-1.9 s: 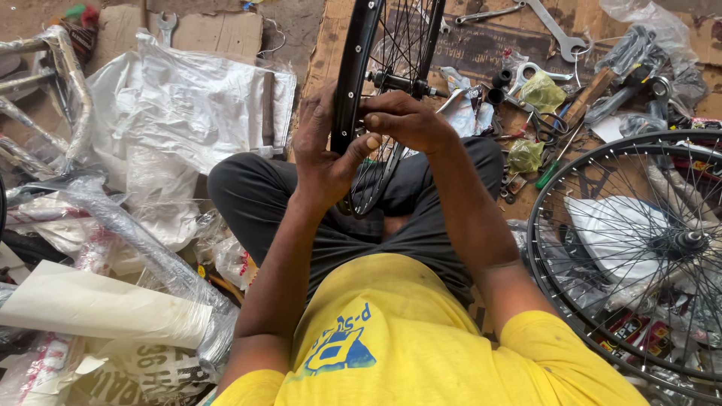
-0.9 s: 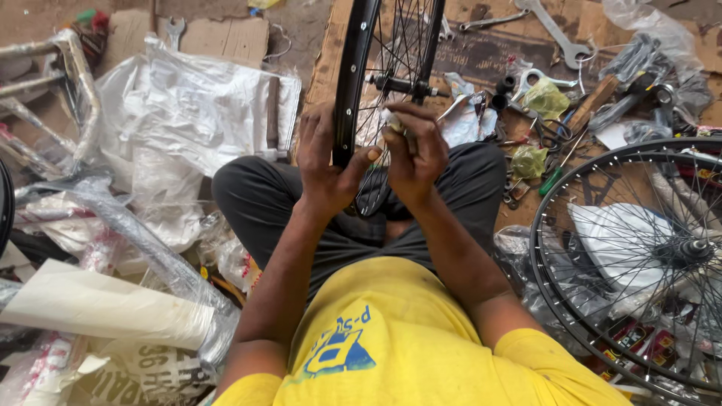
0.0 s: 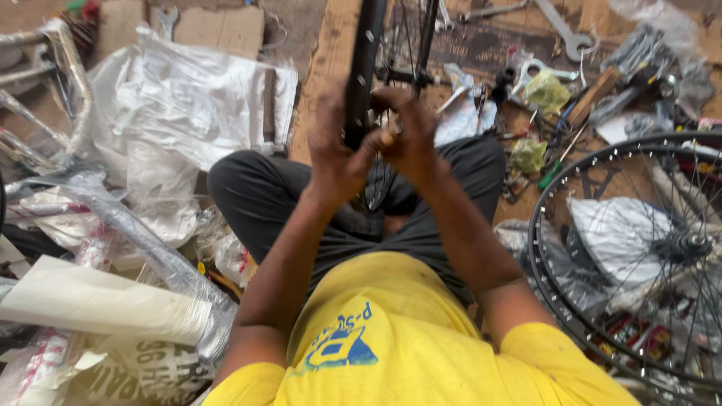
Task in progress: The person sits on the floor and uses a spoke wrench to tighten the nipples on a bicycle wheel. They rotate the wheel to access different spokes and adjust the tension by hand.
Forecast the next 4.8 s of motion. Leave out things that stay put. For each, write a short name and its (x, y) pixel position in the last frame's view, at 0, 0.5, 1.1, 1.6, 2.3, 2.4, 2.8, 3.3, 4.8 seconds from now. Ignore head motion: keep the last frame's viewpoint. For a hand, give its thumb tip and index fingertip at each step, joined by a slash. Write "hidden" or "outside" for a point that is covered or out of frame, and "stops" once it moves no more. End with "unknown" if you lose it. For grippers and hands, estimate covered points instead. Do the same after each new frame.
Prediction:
black spoked bicycle wheel: (390, 79) (396, 80) (404, 78) (406, 79) (403, 78) (403, 83) (404, 83) (404, 83) (393, 80)
left hand: (391, 124)/(361, 80) (394, 138)/(361, 79) (394, 130)/(363, 78) (403, 130)/(363, 65) (401, 131)/(360, 64) (395, 128)/(355, 65) (391, 127)/(357, 68) (403, 129)/(366, 68) (392, 121)/(355, 66)
right hand: (362, 120)/(378, 93) (364, 137)/(363, 97) (382, 95)/(390, 86) (387, 112)/(381, 81) (363, 109)/(369, 84) (342, 107)/(355, 94) (383, 132)/(371, 90) (391, 127)/(385, 93) (356, 102)/(367, 83)

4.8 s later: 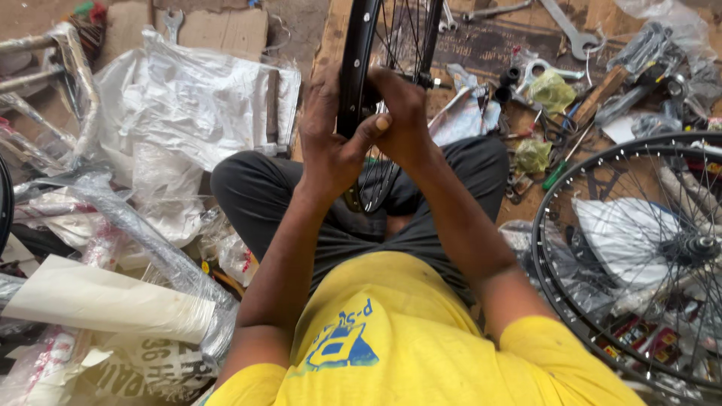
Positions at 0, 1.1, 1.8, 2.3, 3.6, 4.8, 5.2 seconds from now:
black spoked bicycle wheel: (389, 78) (395, 80) (391, 80) (383, 81) (389, 87) (378, 88) (380, 88)
left hand: (388, 118)/(350, 64) (391, 125)/(348, 72) (380, 114)/(341, 61) (382, 117)/(338, 60) (394, 139)/(354, 73) (376, 116)/(329, 67) (383, 122)/(340, 68)
right hand: (353, 101)/(363, 81) (355, 112)/(360, 99) (370, 109)/(368, 93) (368, 129)/(365, 104) (364, 127)/(370, 91) (367, 129)/(363, 112) (347, 129)/(356, 110)

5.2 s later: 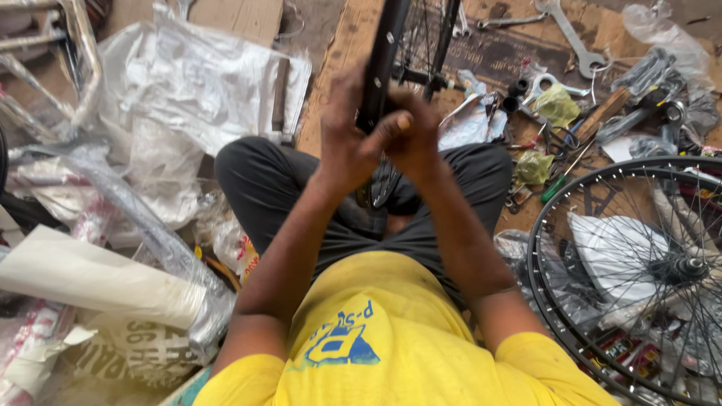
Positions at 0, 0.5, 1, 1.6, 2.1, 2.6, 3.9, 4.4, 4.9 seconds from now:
black spoked bicycle wheel: (406, 77) (410, 74) (407, 74) (410, 74) (414, 76) (413, 77) (423, 74) (424, 68) (430, 55)
left hand: (407, 112)/(369, 52) (412, 113)/(373, 47) (424, 142)/(389, 55) (411, 108)/(372, 38) (413, 126)/(379, 54) (405, 110)/(372, 53) (427, 125)/(397, 55) (418, 128)/(388, 60) (419, 120)/(379, 43)
right hand: (366, 116)/(379, 97) (387, 119)/(385, 102) (408, 87)/(408, 72) (389, 112)/(392, 97) (383, 132)/(363, 94) (374, 132)/(391, 120) (385, 110)/(397, 91) (410, 110)/(418, 98) (408, 96)/(398, 92)

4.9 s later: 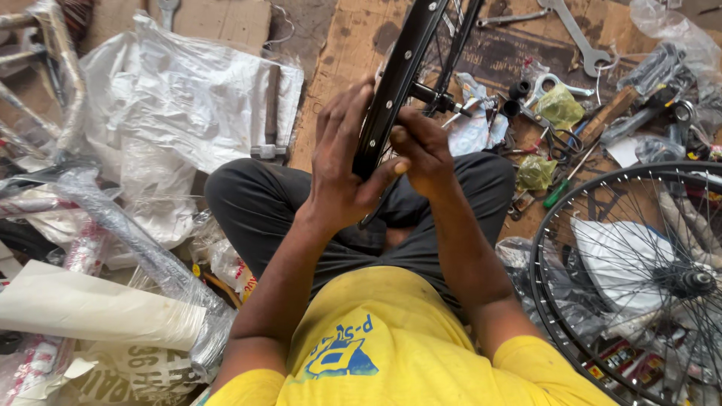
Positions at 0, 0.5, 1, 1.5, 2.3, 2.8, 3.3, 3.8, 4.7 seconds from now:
black spoked bicycle wheel: (414, 92) (406, 89) (408, 93) (382, 108) (391, 104) (401, 104) (400, 111) (414, 106) (417, 104)
left hand: (406, 161)/(361, 90) (404, 129)/(358, 57) (420, 153)/(380, 75) (394, 138)/(351, 73) (405, 145)/(362, 82) (409, 166)/(370, 94) (409, 167)/(375, 106) (408, 169)/(370, 106) (420, 173)/(384, 99)
right hand: (394, 128)/(385, 123) (383, 146)/(381, 142) (401, 160)/(379, 135) (376, 154)/(389, 136) (419, 142)/(403, 148) (364, 153)/(375, 138) (374, 149)/(394, 146) (391, 137)/(397, 123) (372, 149)/(377, 134)

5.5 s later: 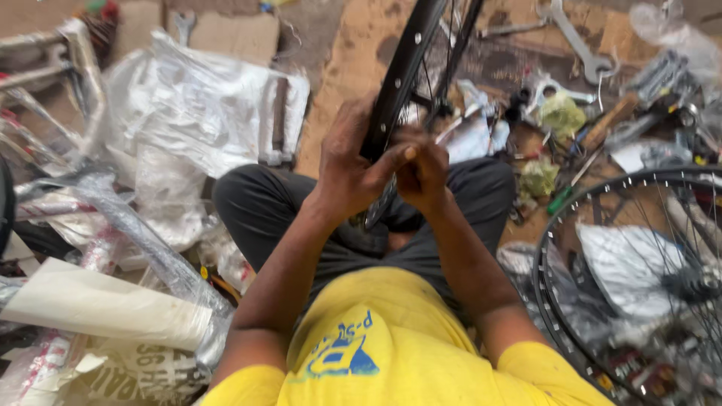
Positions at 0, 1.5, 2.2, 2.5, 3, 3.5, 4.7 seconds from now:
black spoked bicycle wheel: (415, 98) (415, 96) (406, 98) (400, 100) (406, 99) (394, 99) (408, 103)
left hand: (409, 149)/(383, 91) (410, 152)/(382, 87) (409, 146)/(371, 81) (405, 155)/(369, 89) (410, 156)/(376, 87) (392, 142)/(359, 87) (410, 153)/(372, 88)
right hand: (401, 148)/(395, 139) (406, 130)/(413, 121) (388, 144)/(394, 126) (394, 141)/(392, 133) (384, 136)/(397, 126) (387, 147)/(396, 141) (367, 151)/(370, 134)

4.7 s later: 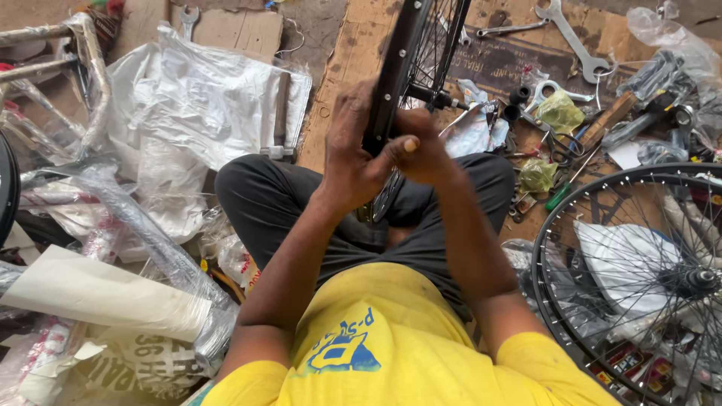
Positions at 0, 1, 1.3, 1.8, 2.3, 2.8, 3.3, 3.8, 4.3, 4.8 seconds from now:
black spoked bicycle wheel: (414, 94) (412, 89) (420, 88) (408, 91) (407, 87) (411, 90) (409, 90) (413, 86) (420, 80) (424, 87)
small metal spoke wrench: hidden hidden (404, 111) (386, 108) hidden hidden hidden hidden hidden hidden
left hand: (416, 142)/(379, 76) (408, 143)/(373, 76) (409, 155)/(375, 88) (400, 120)/(361, 60) (410, 117)/(369, 56) (412, 130)/(377, 64) (403, 124)/(372, 66) (411, 135)/(379, 69) (421, 142)/(390, 68) (418, 144)/(393, 76)
right hand: (370, 142)/(374, 126) (393, 138)/(393, 121) (396, 110)/(405, 101) (387, 109)/(383, 93) (390, 123)/(387, 109) (387, 145)/(367, 104) (381, 138)/(403, 120) (397, 117)/(393, 100) (402, 129)/(408, 99) (391, 134)/(407, 123)

